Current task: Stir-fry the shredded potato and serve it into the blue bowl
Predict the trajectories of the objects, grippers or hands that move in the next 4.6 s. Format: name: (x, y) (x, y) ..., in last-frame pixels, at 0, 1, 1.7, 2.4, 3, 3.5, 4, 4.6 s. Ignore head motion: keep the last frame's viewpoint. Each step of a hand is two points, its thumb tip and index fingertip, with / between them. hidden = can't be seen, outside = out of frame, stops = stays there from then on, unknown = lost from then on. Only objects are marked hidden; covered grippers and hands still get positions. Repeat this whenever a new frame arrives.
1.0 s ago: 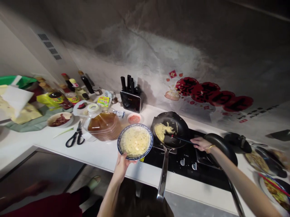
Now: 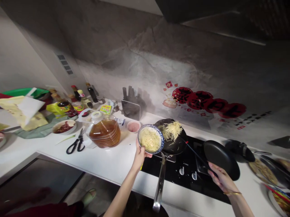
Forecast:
blue patterned bowl: (151, 139) (168, 132) (152, 133) (135, 145) (135, 146) (135, 149) (133, 150) (137, 143)
black spatula with red band: (188, 144) (190, 140) (191, 133) (176, 140) (183, 135) (185, 137) (175, 144) (176, 142)
shredded potato: (172, 130) (168, 132) (152, 133) (135, 145) (135, 146) (135, 148) (133, 149) (137, 144)
left hand: (146, 145)/(137, 138) (163, 138)/(156, 131) (146, 140)/(143, 134) (129, 155)/(127, 147) (128, 156)/(127, 149) (128, 159)/(127, 151) (125, 159)/(124, 152) (131, 151)/(126, 144)
right hand: (209, 164)/(207, 166) (216, 173)/(211, 159) (212, 158)/(209, 147) (186, 149)/(185, 144) (192, 141)/(194, 140) (194, 135)/(198, 137) (190, 141)/(194, 146) (192, 151)/(194, 157)

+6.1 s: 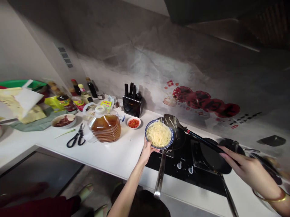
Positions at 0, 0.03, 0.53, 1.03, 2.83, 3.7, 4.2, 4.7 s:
blue patterned bowl: (159, 134) (158, 135) (137, 143) (123, 154) (135, 137) (165, 129) (162, 130) (151, 130)
black spatula with red band: (189, 132) (189, 133) (182, 135) (168, 136) (171, 132) hidden hidden (197, 124)
shredded potato: (159, 134) (158, 134) (137, 143) (123, 154) (135, 137) (165, 129) (162, 130) (151, 130)
left hand: (152, 140)/(150, 134) (151, 140)/(149, 134) (129, 150)/(128, 145) (117, 162)/(113, 160) (124, 142)/(122, 138) (158, 133)/(154, 129) (153, 133)/(151, 129) (142, 136)/(139, 130)
right hand: (222, 158)/(218, 149) (222, 158)/(218, 149) (195, 149)/(195, 147) (173, 146)/(173, 142) (185, 137)/(185, 139) unknown

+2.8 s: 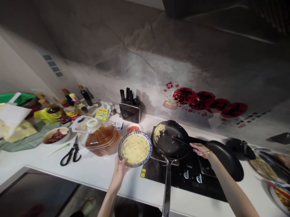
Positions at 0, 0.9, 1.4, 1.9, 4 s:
blue patterned bowl: (135, 149) (168, 138) (165, 139) (153, 141) (133, 155)
black spatula with red band: (175, 138) hidden hidden (204, 131) (175, 143)
shredded potato: (135, 149) (168, 137) (165, 139) (153, 141) (133, 155)
left hand: (124, 157)/(121, 151) (161, 143)/(156, 137) (155, 145)/(153, 139) (143, 150)/(140, 142) (122, 167)/(118, 160)

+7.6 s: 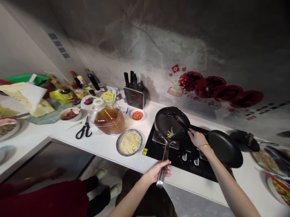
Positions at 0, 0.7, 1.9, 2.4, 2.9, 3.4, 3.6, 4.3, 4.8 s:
black wok with steel handle: (172, 124) (172, 124) (172, 124) (171, 124) (172, 124) (164, 117) (155, 114) (127, 120) (127, 121)
black spatula with red band: (179, 121) (183, 121) (177, 124) (185, 137) (191, 137) (187, 132) (177, 138) (142, 143) (138, 142)
left hand: (169, 160)/(170, 164) (170, 159)/(165, 165) (170, 162)/(167, 164) (169, 159)/(164, 165) (171, 164)/(167, 166) (164, 168)/(160, 169) (156, 171)/(151, 172) (113, 183)/(111, 184) (105, 183)/(102, 185)
right hand: (189, 132)/(189, 129) (191, 132)/(191, 130) (187, 131)/(186, 129) (200, 143)/(198, 141) (204, 149)/(203, 147) (205, 146)/(200, 142) (197, 148)/(192, 148) (163, 154)/(160, 146) (156, 156)/(154, 148)

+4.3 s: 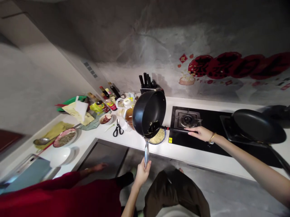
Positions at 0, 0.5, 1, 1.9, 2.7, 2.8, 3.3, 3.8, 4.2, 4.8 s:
black wok with steel handle: (150, 113) (149, 116) (145, 116) (148, 116) (150, 114) (150, 113) (145, 100) (137, 100) (11, 157) outside
black spatula with red band: (168, 128) (164, 128) (165, 132) (170, 133) (171, 134) (170, 133) (191, 129) (191, 116) (99, 152) outside
left hand: (151, 162)/(150, 164) (145, 163)/(143, 165) (144, 162)/(142, 164) (147, 159)/(146, 161) (146, 157)/(144, 159) (146, 158)/(144, 160) (158, 154)/(156, 156) (173, 168)/(170, 168) outside outside
right hand: (189, 134)/(184, 129) (183, 136)/(179, 131) (185, 140)/(180, 134) (189, 139)/(185, 132) (191, 141)/(186, 134) (192, 143)/(187, 136) (202, 156)/(193, 150) (216, 150)/(200, 144) (136, 185)/(128, 172) outside

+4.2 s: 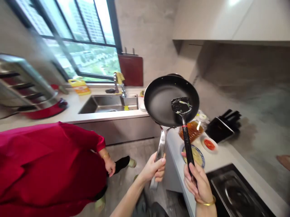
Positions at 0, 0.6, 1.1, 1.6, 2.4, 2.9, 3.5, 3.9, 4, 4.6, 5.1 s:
black wok with steel handle: (171, 101) (106, 106) (104, 94) (106, 97) (119, 109) (119, 108) (117, 105) (119, 107) stops
black spatula with red band: (185, 128) (117, 112) (117, 99) (120, 102) (123, 108) (125, 106) (123, 108) (124, 106) (121, 108) (119, 109) (123, 107)
left hand: (165, 159)/(161, 160) (106, 126)/(110, 131) (99, 104)/(97, 106) (95, 102)/(93, 103) (101, 115)/(100, 116) (99, 114)/(99, 113) (98, 112)/(99, 112) (98, 114)/(99, 113) (98, 115)/(99, 114) stops
right hand: (190, 163)/(183, 152) (128, 116)/(127, 119) (125, 95)/(126, 94) (125, 99)/(126, 100) (126, 108)/(128, 110) (126, 107)/(128, 108) (126, 107)/(127, 108) (124, 107)/(126, 108) (123, 108)/(125, 109) (122, 108)/(123, 110) (124, 108)/(126, 109)

